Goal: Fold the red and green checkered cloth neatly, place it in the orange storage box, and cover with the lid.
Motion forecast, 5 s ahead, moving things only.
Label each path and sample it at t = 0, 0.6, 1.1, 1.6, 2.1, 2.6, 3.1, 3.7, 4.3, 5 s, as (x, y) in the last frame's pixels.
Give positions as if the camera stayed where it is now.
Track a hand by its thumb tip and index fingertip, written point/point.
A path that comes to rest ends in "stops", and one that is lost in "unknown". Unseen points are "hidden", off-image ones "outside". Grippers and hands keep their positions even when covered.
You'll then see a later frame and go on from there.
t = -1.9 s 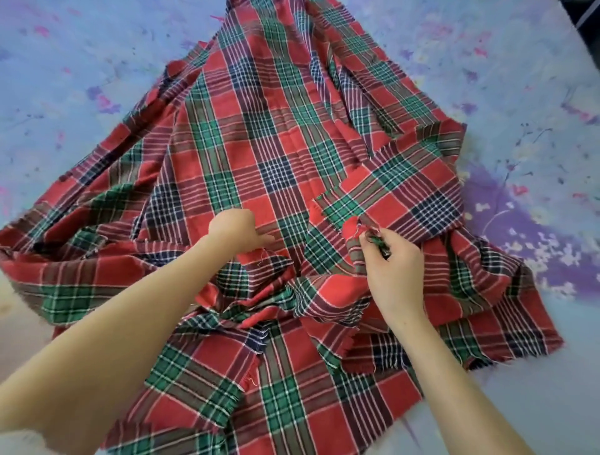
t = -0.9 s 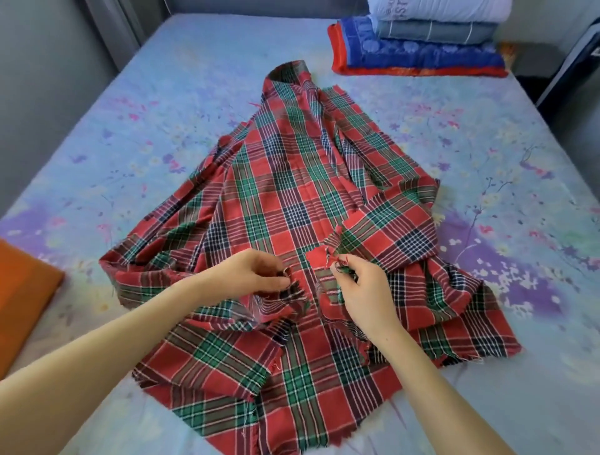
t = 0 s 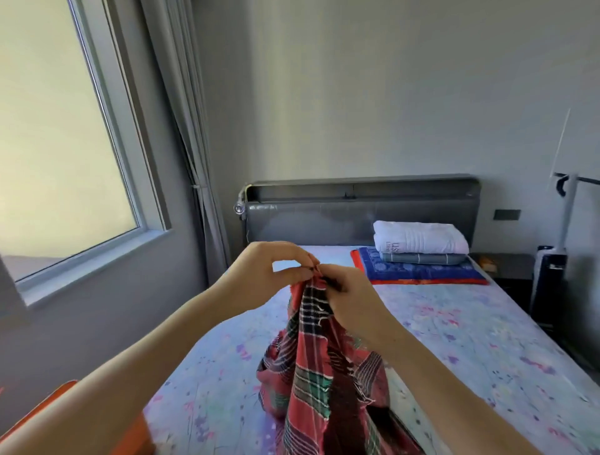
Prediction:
red and green checkered cloth: (323, 375) (294, 382) (302, 361) (311, 339) (296, 330) (258, 371) (288, 397) (299, 334) (274, 314) (317, 393)
left hand: (314, 272)/(316, 272) (315, 267)/(316, 267) (328, 200)/(325, 201) (326, 136)/(321, 132) (229, 175)/(227, 178) (250, 274)/(253, 242) (315, 297)/(314, 308) (292, 212)/(289, 219) (181, 217)/(187, 220) (246, 350)/(224, 342)
right hand: (322, 285)/(300, 284) (318, 271)/(316, 242) (347, 288)/(342, 287) (341, 331)/(355, 335) (364, 319)/(366, 313) (283, 291)/(281, 289) (320, 310)/(321, 308) (352, 378)/(359, 391) (347, 273)/(369, 285) (452, 381)/(446, 389)

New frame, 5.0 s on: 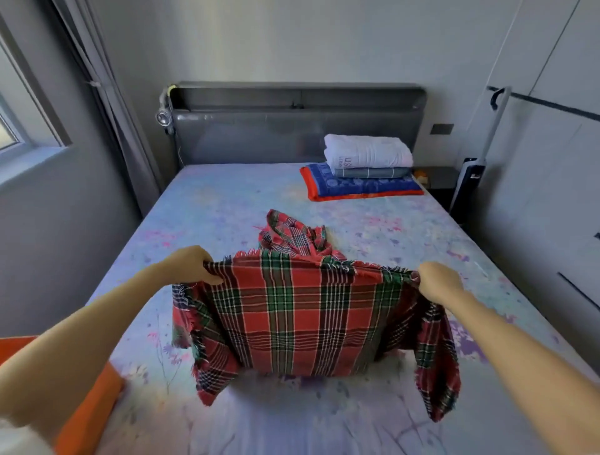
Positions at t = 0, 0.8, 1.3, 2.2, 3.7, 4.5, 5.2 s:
red and green checkered cloth: (309, 310) (302, 213) (278, 22) (288, 292) (276, 327) (287, 273) (263, 260)
left hand: (226, 280)/(198, 275) (224, 175)/(226, 174) outside (150, 330)/(147, 328) (190, 298)/(196, 299) (235, 269)/(231, 272) (189, 278)/(190, 277)
right hand: (429, 280)/(423, 287) (374, 167)/(370, 174) outside (449, 332)/(448, 325) (284, 299)/(279, 300) (252, 268)/(267, 271) (240, 286)/(240, 279)

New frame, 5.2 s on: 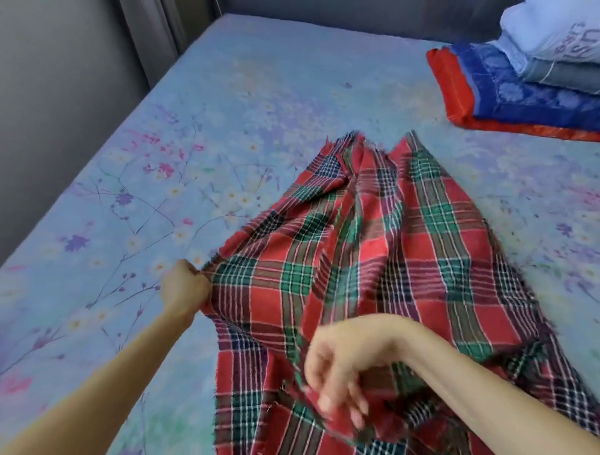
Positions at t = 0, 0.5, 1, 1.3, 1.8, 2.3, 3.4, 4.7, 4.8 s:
red and green checkered cloth: (384, 296) (382, 304) (390, 342) (391, 354) (384, 347) (391, 356) (402, 411) hidden hidden
left hand: (192, 280)/(196, 275) (259, 254)/(245, 265) (229, 386)/(236, 392) (253, 315)/(249, 324) (276, 311)/(273, 313) (239, 296)/(238, 308) (191, 196)/(192, 190) unknown
right hand: (323, 402)/(329, 394) (322, 254)/(343, 257) (393, 451)/(392, 453) (319, 292)/(331, 285) (400, 289)/(400, 299) (354, 297)/(365, 285) (430, 292)/(413, 272) unknown

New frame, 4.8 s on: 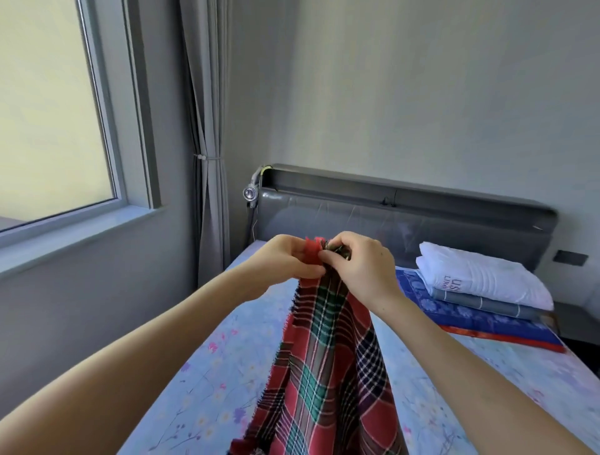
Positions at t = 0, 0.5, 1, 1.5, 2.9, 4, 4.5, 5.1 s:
red and green checkered cloth: (328, 375) (334, 453) (364, 424) (391, 392) outside outside outside outside
left hand: (323, 264)/(329, 262) (322, 286)/(306, 276) (329, 390)/(319, 370) (332, 380)/(310, 381) outside unknown
right hand: (319, 246)/(325, 245) (326, 264)/(342, 276) (391, 225)/(386, 220) (464, 190)/(467, 202) (345, 397)/(358, 409) unknown

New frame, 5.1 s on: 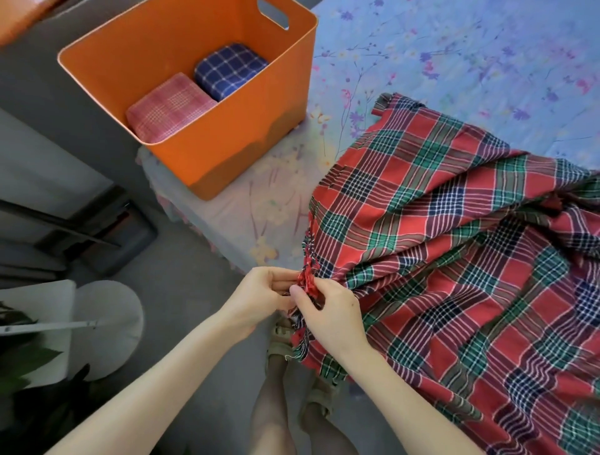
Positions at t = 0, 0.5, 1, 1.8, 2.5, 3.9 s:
red and green checkered cloth: (450, 263) (456, 274) (468, 271) outside hidden outside
left hand: (295, 304)/(310, 278) (277, 296)/(286, 284) (303, 273)/(311, 261) (506, 65)/(522, 39) unknown
right hand: (292, 284)/(295, 296) (333, 277)/(342, 302) (298, 288)/(315, 293) outside unknown

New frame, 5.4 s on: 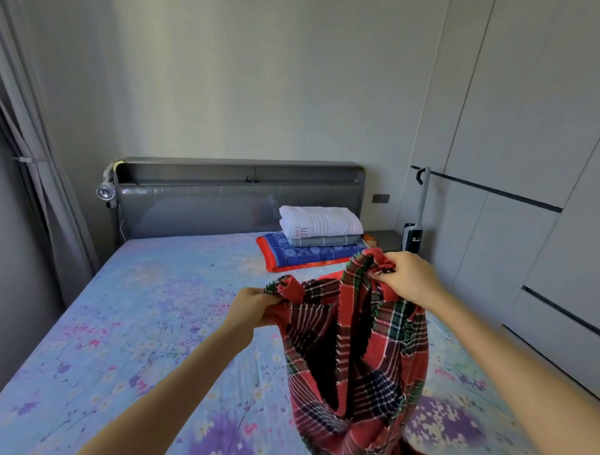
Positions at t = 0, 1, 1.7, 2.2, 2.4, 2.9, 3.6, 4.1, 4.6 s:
red and green checkered cloth: (356, 356) (339, 382) (328, 402) (329, 387) (323, 346) (330, 355) (267, 231) (253, 162) (255, 230)
left hand: (276, 304)/(285, 307) (295, 300)/(300, 311) (294, 341)/(303, 345) (262, 311)/(257, 318) (179, 288)/(165, 302) (108, 324)/(117, 317) (68, 154)/(66, 161) (64, 92)/(61, 83) (58, 193)/(67, 185)
right hand: (366, 270)/(369, 268) (331, 316)/(323, 301) (334, 329)/(306, 319) (350, 296)/(340, 290) (415, 246)/(409, 241) (409, 229)/(413, 232) (385, 160)/(380, 162) (385, 88)/(380, 88) (358, 157)/(349, 159)

